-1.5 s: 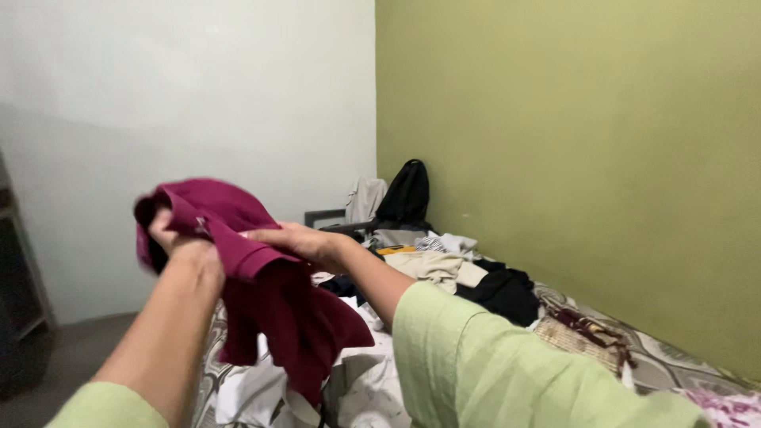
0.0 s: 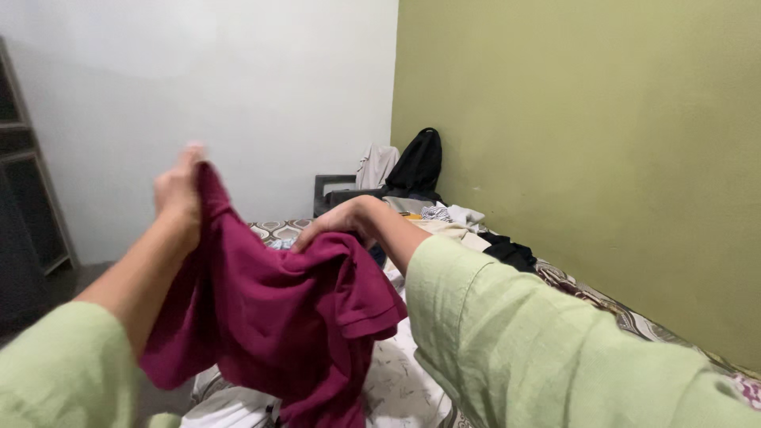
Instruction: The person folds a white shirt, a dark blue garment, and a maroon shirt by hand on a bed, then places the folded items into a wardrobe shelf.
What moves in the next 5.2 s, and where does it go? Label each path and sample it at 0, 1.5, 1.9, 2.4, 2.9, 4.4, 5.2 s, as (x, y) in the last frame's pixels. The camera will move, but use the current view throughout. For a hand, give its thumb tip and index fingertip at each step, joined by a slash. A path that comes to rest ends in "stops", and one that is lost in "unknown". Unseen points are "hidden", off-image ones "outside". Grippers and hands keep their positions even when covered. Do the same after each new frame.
maroon polo shirt: (276, 309) (254, 319) (234, 310) (245, 338) (225, 326) (255, 329) (254, 331)
left hand: (197, 150)/(203, 170) (112, 236)/(95, 240) (91, 262)/(102, 250) (89, 287)/(100, 285) (181, 158)/(195, 157) (105, 225)/(110, 220) (101, 228)/(104, 222)
right hand: (299, 239)/(308, 242) (306, 228)/(299, 218) (333, 172)/(326, 176) (358, 160)/(355, 161) (295, 260)/(284, 228) (303, 238)/(314, 242) (329, 236)/(333, 223)

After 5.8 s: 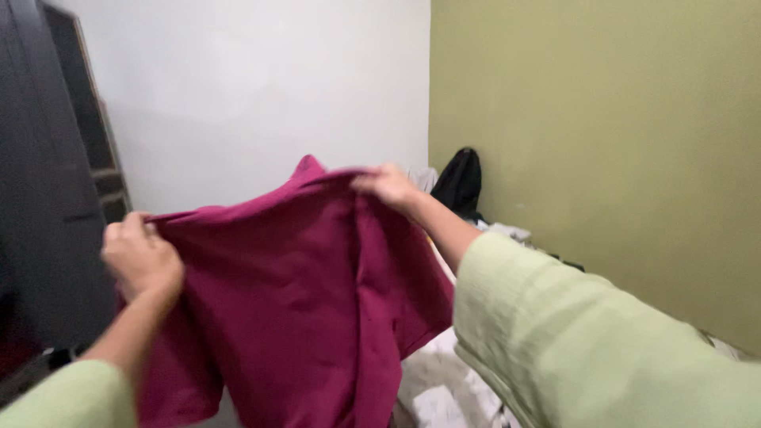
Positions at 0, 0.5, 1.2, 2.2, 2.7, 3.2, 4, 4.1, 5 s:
maroon polo shirt: (285, 300) (309, 279) (425, 254) (460, 402) (456, 415) (457, 422) (456, 416) (453, 418) outside
left hand: (148, 225)/(147, 225) (200, 179)/(202, 182) (299, 186)/(300, 191) outside outside outside outside outside outside
right hand: (353, 193)/(347, 184) (390, 187)/(387, 196) (391, 137)/(388, 157) outside outside outside outside outside outside

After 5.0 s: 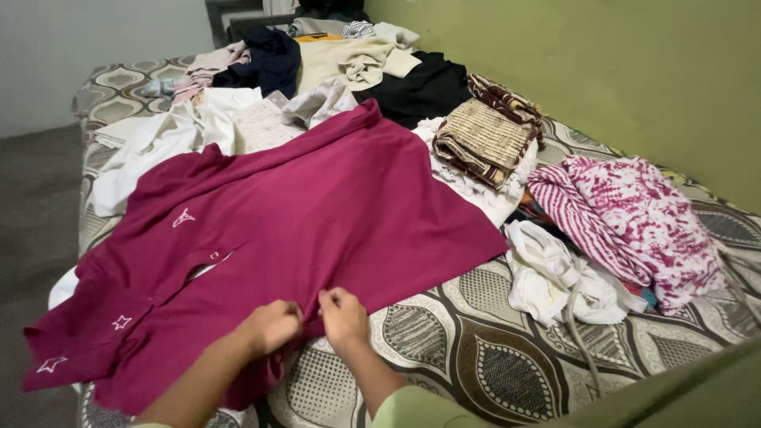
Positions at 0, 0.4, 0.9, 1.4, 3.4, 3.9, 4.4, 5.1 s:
maroon polo shirt: (297, 232) (265, 228) (112, 127) outside (179, 173) (204, 167) (193, 169) (130, 134)
left hand: (299, 322)/(302, 322) (233, 353)/(236, 329) outside outside outside (205, 179)/(179, 155) (97, 234)/(101, 181) outside
right hand: (323, 289)/(324, 299) (363, 244)/(366, 261) (366, 13)/(336, 2) outside (321, 57)/(344, 52) (259, 154)/(256, 147) (301, 182)/(287, 156) (339, 77)/(331, 78)

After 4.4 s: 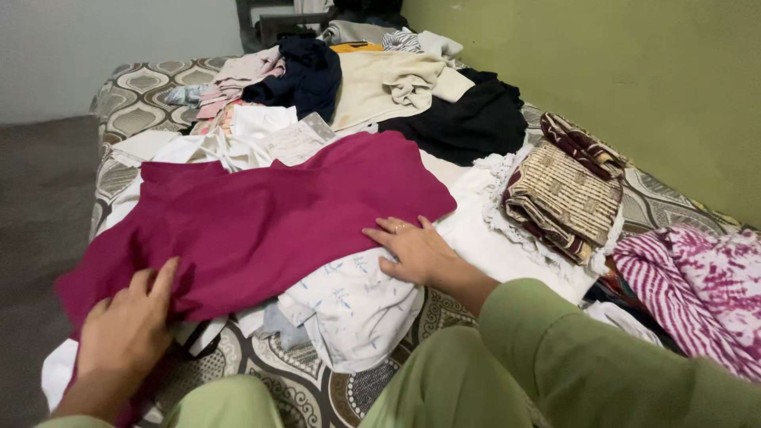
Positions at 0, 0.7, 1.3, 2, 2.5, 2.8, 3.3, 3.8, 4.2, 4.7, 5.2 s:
maroon polo shirt: (262, 226) (204, 202) (297, 381) (313, 427) (305, 422) (280, 403) (297, 399) (277, 407) (269, 393) (235, 394) (203, 141)
left hand: (161, 317)/(170, 255) outside/(40, 146) (84, 265)/(78, 274) (272, 349)/(274, 357) (163, 290)/(148, 295) (132, 239)/(108, 233) (224, 331)/(211, 330) (202, 310)/(194, 320) (182, 245)/(177, 252) (72, 178)/(84, 205) (107, 210)/(184, 250)
right hand: (384, 264)/(368, 228) (441, 143)/(430, 141) (533, 218)/(524, 215) (315, 347)/(321, 341) (308, 344)/(311, 325) (320, 325)/(308, 320) (245, 326)/(242, 332) (228, 323)/(231, 338) (184, 278)/(184, 254) (141, 310)/(114, 281) outside

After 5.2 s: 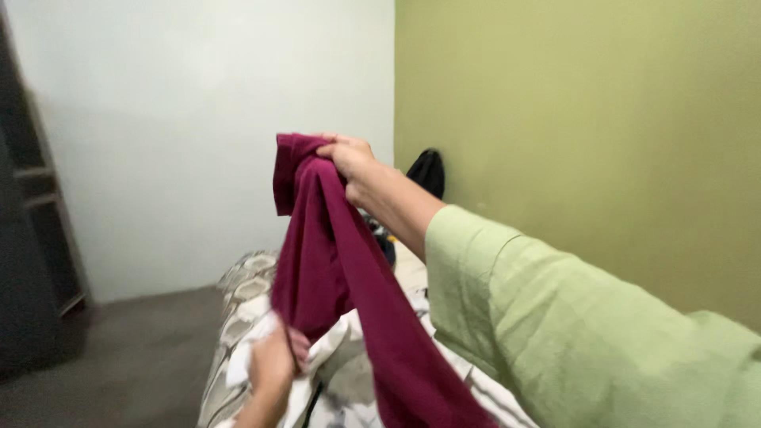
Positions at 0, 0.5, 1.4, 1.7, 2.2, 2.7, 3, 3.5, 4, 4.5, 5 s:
maroon polo shirt: (345, 267) (369, 234) (300, 269) (277, 276) (272, 272) (320, 371) outside (315, 414) (327, 406) outside outside
left hand: (275, 309)/(308, 341) (282, 217)/(333, 235) (202, 151)/(198, 162) (214, 161)/(200, 171) (205, 135)/(189, 140) (206, 418)/outside outside outside (275, 384)/(303, 386) outside outside
right hand: (320, 151)/(307, 139) (370, 109)/(362, 126) (341, 196)/(338, 209) (322, 199)/(330, 218) (319, 202)/(321, 203) (384, 408)/(359, 403) outside outside/(360, 397) (386, 416)/(378, 390) outside outside

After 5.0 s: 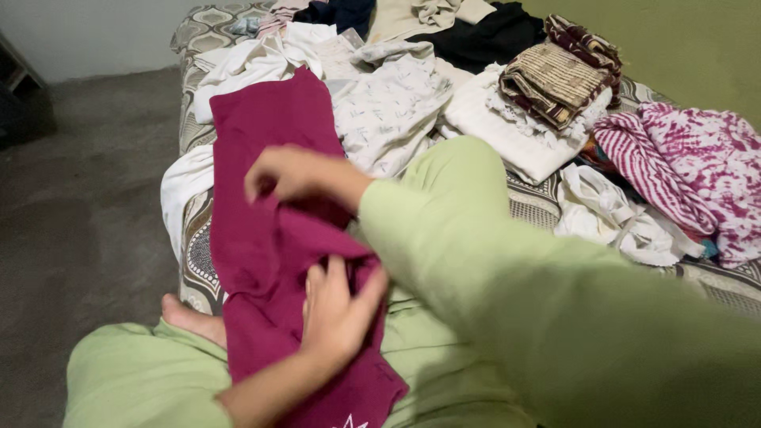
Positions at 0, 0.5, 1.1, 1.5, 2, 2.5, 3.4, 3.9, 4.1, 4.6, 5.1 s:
maroon polo shirt: (291, 232) (278, 252) (302, 220) (299, 213) (286, 196) (275, 174) (282, 194) (238, 142) (259, 133) (224, 190) (232, 282)
left hand: (379, 279)/(342, 267) (373, 423)/(353, 324) (385, 381)/(368, 313) (337, 246)/(369, 262) (230, 150)/(216, 137) (243, 229)/(215, 230) (213, 268)/(193, 266) (123, 124)/(138, 134) (214, 96)/(280, 113) (250, 127)/(272, 136) (198, 202)/(182, 212)
right hand: (272, 202)/(250, 199) (291, 241)/(275, 223) (325, 229)/(318, 229) (336, 229)/(323, 235) (319, 203)/(314, 220) (282, 233)/(300, 222) (289, 295)/(261, 249) (265, 51)/(245, 70) outside/(242, 7) (220, 50)/(190, 63) (252, 220)/(245, 226)

